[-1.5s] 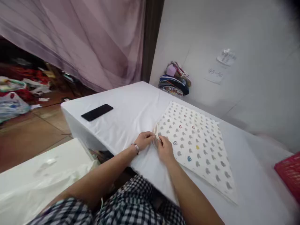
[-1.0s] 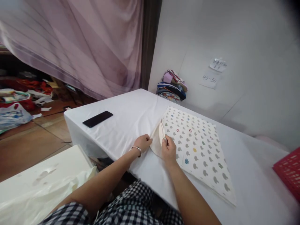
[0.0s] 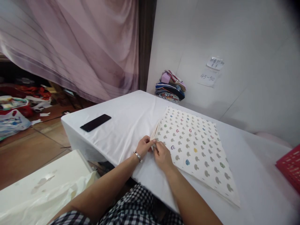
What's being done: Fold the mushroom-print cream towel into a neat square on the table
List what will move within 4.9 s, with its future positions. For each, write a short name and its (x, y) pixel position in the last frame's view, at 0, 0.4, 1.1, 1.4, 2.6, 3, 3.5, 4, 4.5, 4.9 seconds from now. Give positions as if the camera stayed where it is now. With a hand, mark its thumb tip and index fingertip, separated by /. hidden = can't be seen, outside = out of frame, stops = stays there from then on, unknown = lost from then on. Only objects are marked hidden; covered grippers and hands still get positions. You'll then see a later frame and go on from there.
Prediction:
cream mushroom-print towel: (191, 143) (191, 143) (186, 134) (185, 135) (184, 134) (185, 135) stops
right hand: (156, 148)/(152, 144) (155, 151)/(149, 147) (207, 188)/(201, 184) (255, 214)/(247, 207) (240, 199)/(238, 200) (226, 193)/(220, 189) (229, 195)/(220, 190) (229, 195)/(223, 193) (230, 197)/(223, 192) (229, 195)/(223, 192)

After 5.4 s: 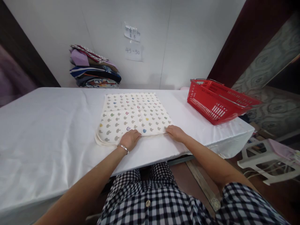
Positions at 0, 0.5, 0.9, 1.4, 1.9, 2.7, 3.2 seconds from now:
cream mushroom-print towel: (134, 114) (134, 114) (134, 114) (136, 114) (143, 119) stops
left hand: (140, 136)/(141, 137) (137, 138)/(141, 138) (133, 141)/(141, 137) (118, 143)/(125, 139) (132, 148)/(136, 147) (119, 143)/(120, 145) (122, 143)/(121, 145)
right hand: (169, 133)/(166, 133) (170, 134)/(168, 134) (176, 128)/(175, 131) (173, 129)/(175, 131) (181, 127)/(182, 123) (124, 148)/(123, 148) (126, 147)/(124, 150)

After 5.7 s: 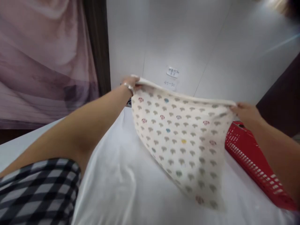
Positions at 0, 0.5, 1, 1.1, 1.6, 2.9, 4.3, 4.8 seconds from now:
cream mushroom-print towel: (183, 136) (162, 112) (158, 140) stops
right hand: (231, 103)/(232, 108) (211, 126)/(209, 124) (204, 171)/(199, 167) (204, 175)/(199, 170) (174, 176)/(170, 175) (175, 168)/(170, 165) (175, 175)/(169, 173) (179, 173)/(170, 171)

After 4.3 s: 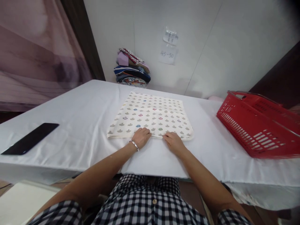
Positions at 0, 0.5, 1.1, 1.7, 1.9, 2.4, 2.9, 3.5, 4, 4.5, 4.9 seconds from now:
cream mushroom-print towel: (153, 114) (153, 114) (153, 114) (153, 114) (153, 113) (153, 113) (151, 116) (151, 116) (152, 115) (152, 108) (158, 54)
left hand: (149, 135)/(150, 136) (150, 137)/(150, 137) (150, 135)/(152, 135) (149, 132)/(152, 133) (149, 134)/(151, 135) (148, 134)/(150, 135) (145, 137)/(149, 139) (142, 138)/(146, 139) (122, 136)/(129, 134) (117, 109)/(123, 109) (113, 17)/(114, 13)
right hand: (167, 139)/(162, 138) (170, 137)/(163, 137) (168, 135)/(165, 135) (167, 136)/(163, 135) (167, 137)/(163, 136) (168, 138)/(163, 136) (171, 140)/(166, 140) (161, 141)/(157, 141) (174, 142)/(168, 138) (178, 120)/(174, 118) (212, 51)/(208, 44)

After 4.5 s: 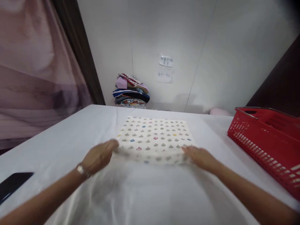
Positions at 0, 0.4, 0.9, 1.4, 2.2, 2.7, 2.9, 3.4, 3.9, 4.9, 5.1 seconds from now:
cream mushroom-print towel: (155, 139) (157, 82) (158, 138) (158, 146) stops
left hand: (112, 146)/(119, 144) (105, 53)/(108, 49) (116, 166)/(122, 165) (117, 179)/(124, 176) (141, 181)/(143, 178) (143, 181)/(144, 181) (143, 182)/(145, 180) (142, 177)/(143, 178) (139, 180)/(141, 182) unknown
right hand: (188, 151)/(183, 148) (220, 75)/(212, 67) (197, 168)/(186, 163) (196, 180)/(186, 175) (165, 181)/(162, 178) (165, 183)/(162, 180) (164, 183)/(161, 181) (161, 180)/(159, 179) (162, 179)/(158, 179) (160, 178)/(157, 176) (161, 177)/(156, 173)

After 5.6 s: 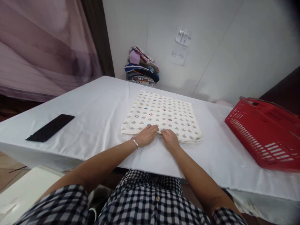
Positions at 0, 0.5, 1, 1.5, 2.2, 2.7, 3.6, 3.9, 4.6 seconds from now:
right hand: (163, 135)/(160, 133) (163, 136)/(159, 133) (166, 137)/(162, 133) (199, 142)/(194, 137) (200, 132)/(204, 136) (198, 137)/(203, 140) (197, 138)/(203, 141) (198, 136)/(203, 139) (197, 139)/(202, 141)

